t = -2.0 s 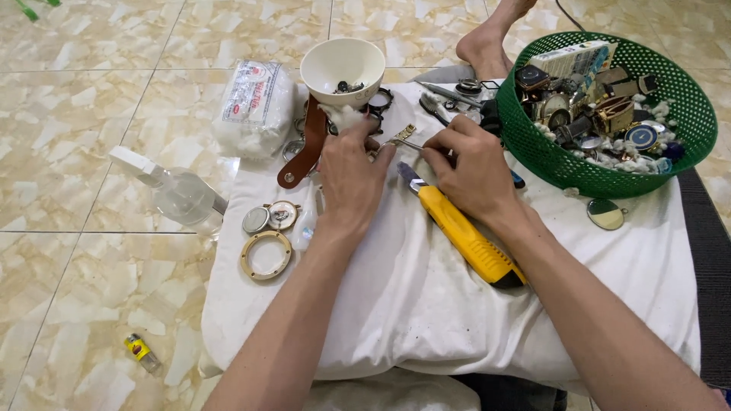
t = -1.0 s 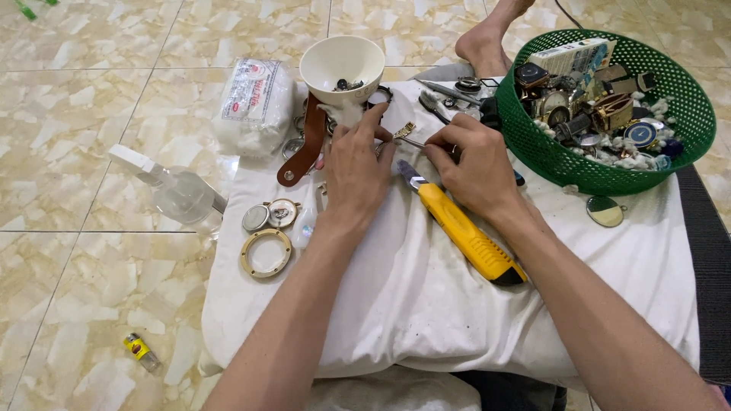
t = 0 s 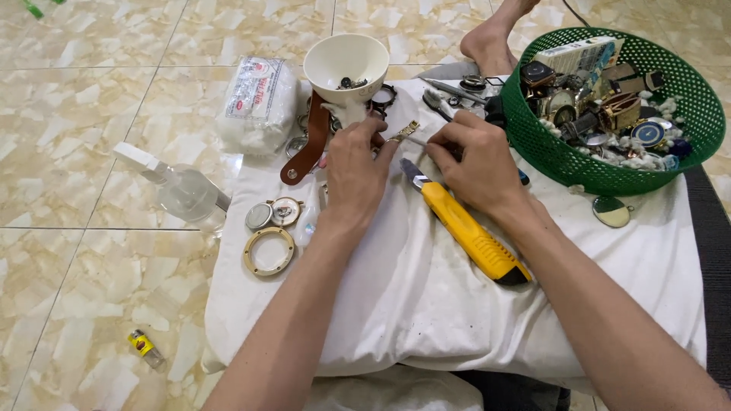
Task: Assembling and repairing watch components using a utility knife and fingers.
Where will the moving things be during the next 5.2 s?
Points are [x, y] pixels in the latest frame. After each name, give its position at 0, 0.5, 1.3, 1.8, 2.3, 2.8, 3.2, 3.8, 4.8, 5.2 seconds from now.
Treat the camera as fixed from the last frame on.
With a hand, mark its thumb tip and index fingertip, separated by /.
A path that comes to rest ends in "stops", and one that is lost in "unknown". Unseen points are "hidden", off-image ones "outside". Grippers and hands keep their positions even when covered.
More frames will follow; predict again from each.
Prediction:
thin metal tweezers: [424, 144] [425, 143] [426, 140] [426, 138] [425, 138] [425, 138] [435, 131] [455, 128] hidden hidden
yellow utility knife: [465, 225] [465, 225] [465, 225] [465, 225] [465, 225] [465, 225] [465, 225] [465, 225] [478, 150] [478, 149]
left hand: [395, 147]/[387, 129] [391, 143]/[390, 138] [394, 137]/[388, 134] [386, 130]/[384, 130] [394, 142]/[389, 139] [388, 141]/[386, 136] [387, 140]/[387, 135] [385, 138]/[392, 133] [401, 136]/[400, 132] [400, 134]/[398, 136]
right hand: [433, 149]/[433, 149] [436, 147]/[437, 149] [434, 144]/[438, 145] [437, 142]/[438, 144] [436, 143]/[437, 144] [434, 141]/[435, 144] [440, 137]/[444, 140] [459, 135]/[468, 123] [434, 119]/[440, 123] [428, 127]/[436, 130]

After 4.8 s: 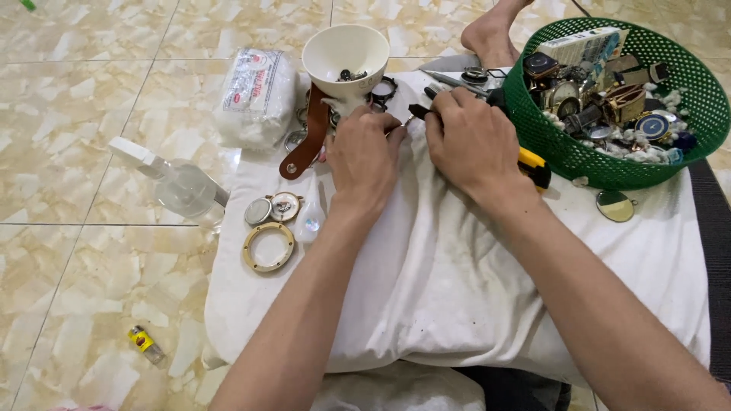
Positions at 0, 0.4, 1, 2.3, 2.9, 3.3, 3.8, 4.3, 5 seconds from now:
left hand: [402, 131]/[401, 127] [401, 129]/[399, 131] [399, 129]/[400, 134] [405, 122]/[402, 134] [405, 123]/[399, 135] [408, 120]/[396, 136] [407, 124]/[392, 143] [405, 125]/[396, 146] [406, 123]/[399, 138]
right hand: [435, 114]/[442, 118] [429, 122]/[437, 125] [424, 116]/[422, 120] stops

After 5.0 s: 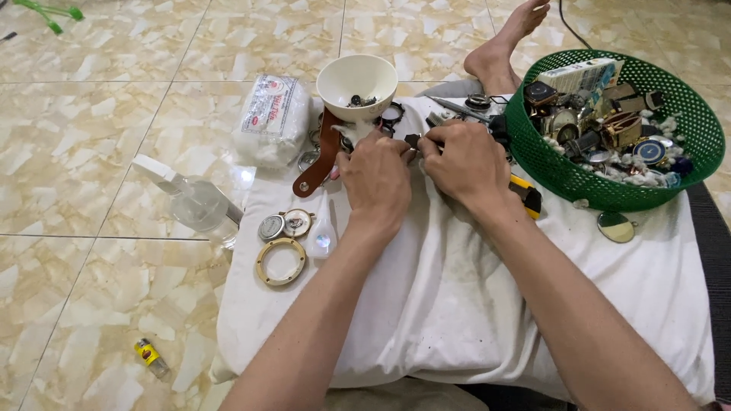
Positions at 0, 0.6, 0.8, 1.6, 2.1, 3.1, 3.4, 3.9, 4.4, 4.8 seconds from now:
right hand: [429, 137]/[425, 142] [428, 135]/[424, 141] [430, 138]/[424, 143] [430, 137]/[427, 144] [433, 138]/[430, 153] [433, 140]/[429, 155] [436, 138]/[433, 152] [435, 135]/[435, 151] [431, 137]/[429, 154] [435, 139]/[433, 158]

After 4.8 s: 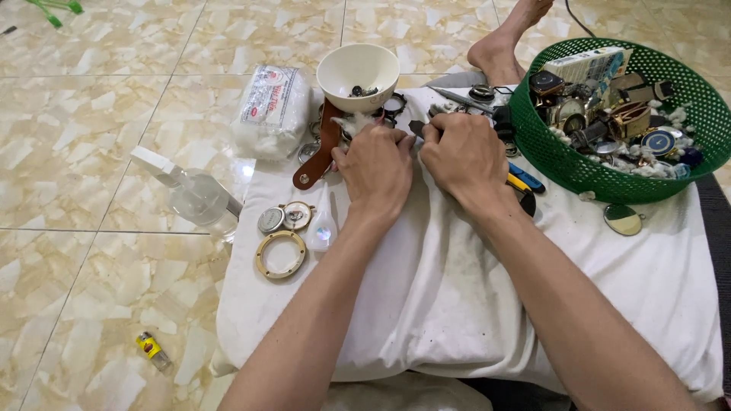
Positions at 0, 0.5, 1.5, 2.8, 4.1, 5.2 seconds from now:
right hand: [436, 128]/[433, 147] [434, 125]/[433, 147] [432, 124]/[430, 142] [436, 122]/[434, 143] [431, 122]/[432, 129] [434, 142]/[436, 124]

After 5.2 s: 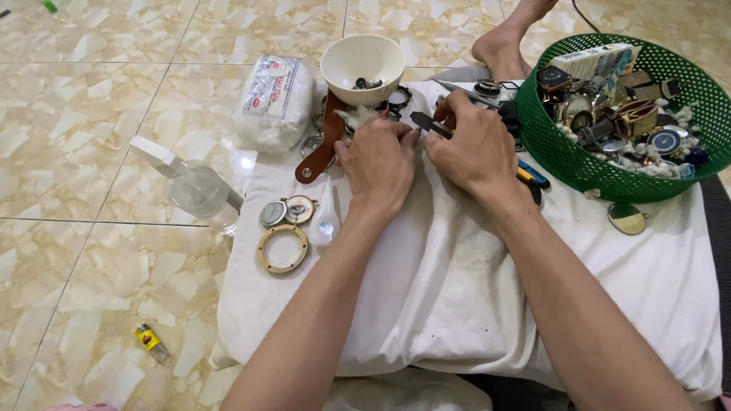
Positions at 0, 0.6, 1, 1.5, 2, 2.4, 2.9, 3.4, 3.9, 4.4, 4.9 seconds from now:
yellow utility knife: [477, 158] [485, 156] [484, 160] [483, 156] [473, 160] [473, 160] [483, 168] [487, 171] [480, 174] [488, 159] [488, 160]
left hand: [411, 132]/[415, 141] [412, 131]/[416, 139] [410, 131]/[416, 137] [412, 130]/[415, 135] [412, 131]/[416, 136] [411, 130]/[415, 136] [411, 131]/[417, 134] [413, 131]/[416, 133] [410, 130]/[416, 132] [413, 137]/[429, 130] [422, 130]/[425, 128]
right hand: [438, 139]/[440, 121] [460, 114]/[443, 111] [455, 106]/[453, 102] [464, 113]/[442, 95] [441, 119]/[437, 100] [437, 122]/[431, 98] [449, 87]/[442, 119] [450, 96]/[443, 125] [432, 127]/[432, 114] [450, 137]/[442, 111] [443, 134]/[446, 128]

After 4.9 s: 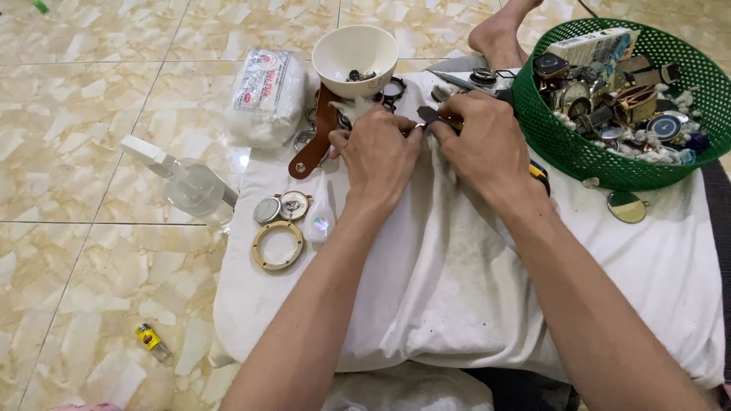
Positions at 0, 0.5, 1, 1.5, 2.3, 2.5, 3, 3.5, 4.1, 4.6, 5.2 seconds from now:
left hand: [416, 121]/[419, 118] [412, 130]/[410, 133] [424, 127]/[414, 118] [409, 125]/[415, 124] [412, 128]/[420, 132] stops

